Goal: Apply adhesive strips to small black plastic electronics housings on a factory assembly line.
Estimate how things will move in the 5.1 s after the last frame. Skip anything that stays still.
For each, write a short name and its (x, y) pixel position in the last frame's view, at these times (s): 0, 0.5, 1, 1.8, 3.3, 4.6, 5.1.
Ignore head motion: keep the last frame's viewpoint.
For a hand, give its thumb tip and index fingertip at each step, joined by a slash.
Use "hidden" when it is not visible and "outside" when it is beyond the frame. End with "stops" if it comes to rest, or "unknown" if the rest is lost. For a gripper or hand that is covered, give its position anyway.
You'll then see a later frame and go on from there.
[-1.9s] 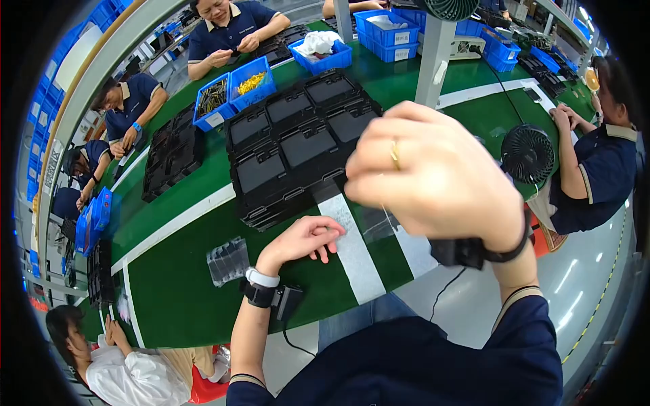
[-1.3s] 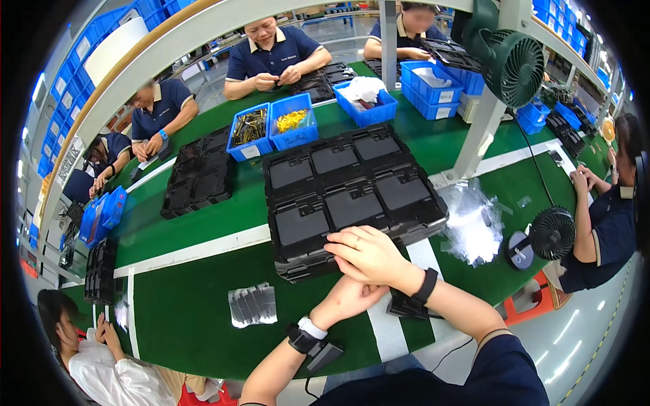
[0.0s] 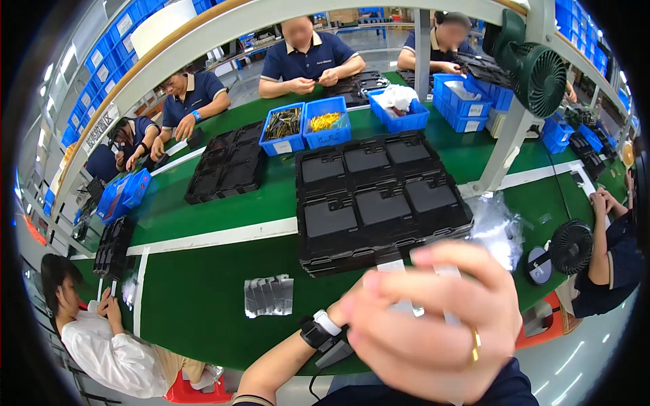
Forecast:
left hand: (417, 288)/(422, 280) (403, 293)/(408, 290) (403, 290)/(406, 288) (403, 291)/(408, 288) (393, 303)/(401, 279) (406, 291)/(410, 288) (406, 291)/(410, 289)
right hand: (382, 315)/(366, 326) (349, 350)/(354, 363) (319, 306)/(322, 304) (337, 400)/(332, 380) (312, 257)/(304, 221) (427, 375)/(431, 367) (444, 387)/(448, 378)

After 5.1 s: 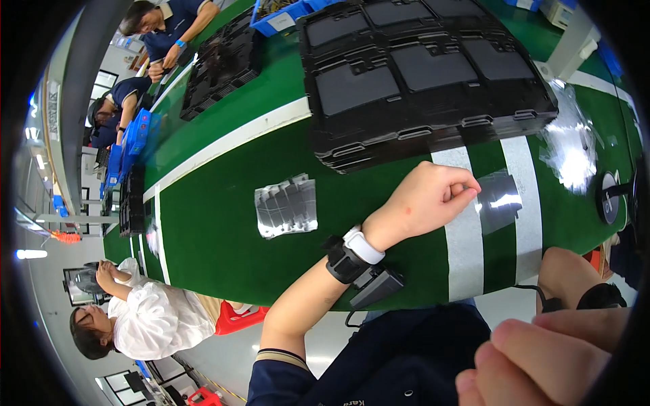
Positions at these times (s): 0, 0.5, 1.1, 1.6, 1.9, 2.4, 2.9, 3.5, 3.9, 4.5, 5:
left hand: (469, 195)/(474, 193) (471, 195)/(475, 192) (473, 194)/(475, 192) (470, 195)/(475, 191) (473, 194)/(475, 191) (472, 192)/(474, 184) (468, 198)/(476, 186) (465, 204)/(444, 198) (443, 186)/(438, 180) (450, 191)/(444, 180) (450, 189)/(443, 180)
right hand: (507, 360)/(518, 353) (501, 360)/(511, 352) (529, 349)/(539, 339) (495, 369)/(502, 359) (502, 365)/(508, 355) (428, 263)/(408, 251) (478, 147)/(466, 132) (460, 152)/(451, 147) (440, 161)/(436, 159) (435, 168)/(430, 161) (435, 168)/(430, 159)

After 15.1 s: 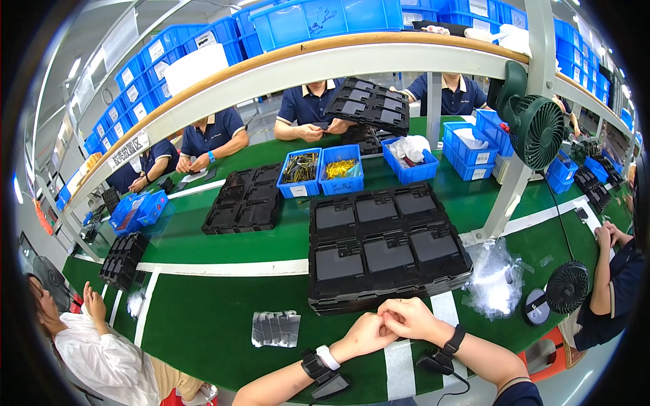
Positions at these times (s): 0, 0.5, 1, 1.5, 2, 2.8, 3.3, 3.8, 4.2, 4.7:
black six-pocket plastic tray: (370, 106) (370, 106) (332, 154) (305, 224) (340, 243) (397, 254) (417, 246) (407, 242) (403, 239) (402, 233)
left hand: (398, 332)/(389, 331) (406, 330)/(403, 329) (409, 328)/(406, 328) (409, 327)/(406, 327) (407, 330)/(405, 328) (334, 321)/(321, 302) (322, 263)/(317, 244) (337, 297)/(327, 282) (318, 289)/(304, 276) (308, 264)/(307, 261)
right hand: (383, 319)/(380, 313) (415, 195)/(422, 175) (403, 168)/(404, 168) (419, 232)/(413, 222) (459, 254)/(466, 270) (460, 258)/(461, 259) (455, 256)/(463, 239) (463, 249)/(465, 236) (467, 245)/(465, 233) (474, 244)/(470, 235)

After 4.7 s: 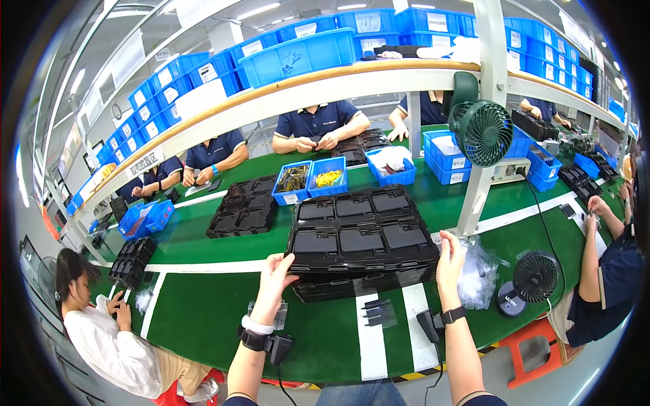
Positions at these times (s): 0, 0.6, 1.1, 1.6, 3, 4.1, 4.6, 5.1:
black six-pocket plastic tray: (360, 225) (319, 215) (193, 273) (198, 287) stops
clear sheet with black adhesive strips: (379, 313) (379, 313) (379, 313) (379, 313) (357, 311) (360, 334) stops
flat black plastic housing: hidden hidden (405, 239) (405, 239) (405, 239) (405, 239) (405, 239) (373, 289)
left hand: (293, 257)/(294, 256) (252, 261)/(253, 244) (164, 318)/(165, 312) (167, 326)/(168, 333) (367, 324)/(351, 311) (365, 326)/(365, 313) (363, 336)/(364, 325) (352, 310)/(345, 292)
right hand: (445, 241)/(441, 233) (452, 240)/(444, 239) (449, 241)/(442, 240) (444, 244)/(439, 242) (372, 307)/(367, 284) (453, 261)/(453, 261) (415, 243)/(421, 227) (379, 294)/(383, 285)

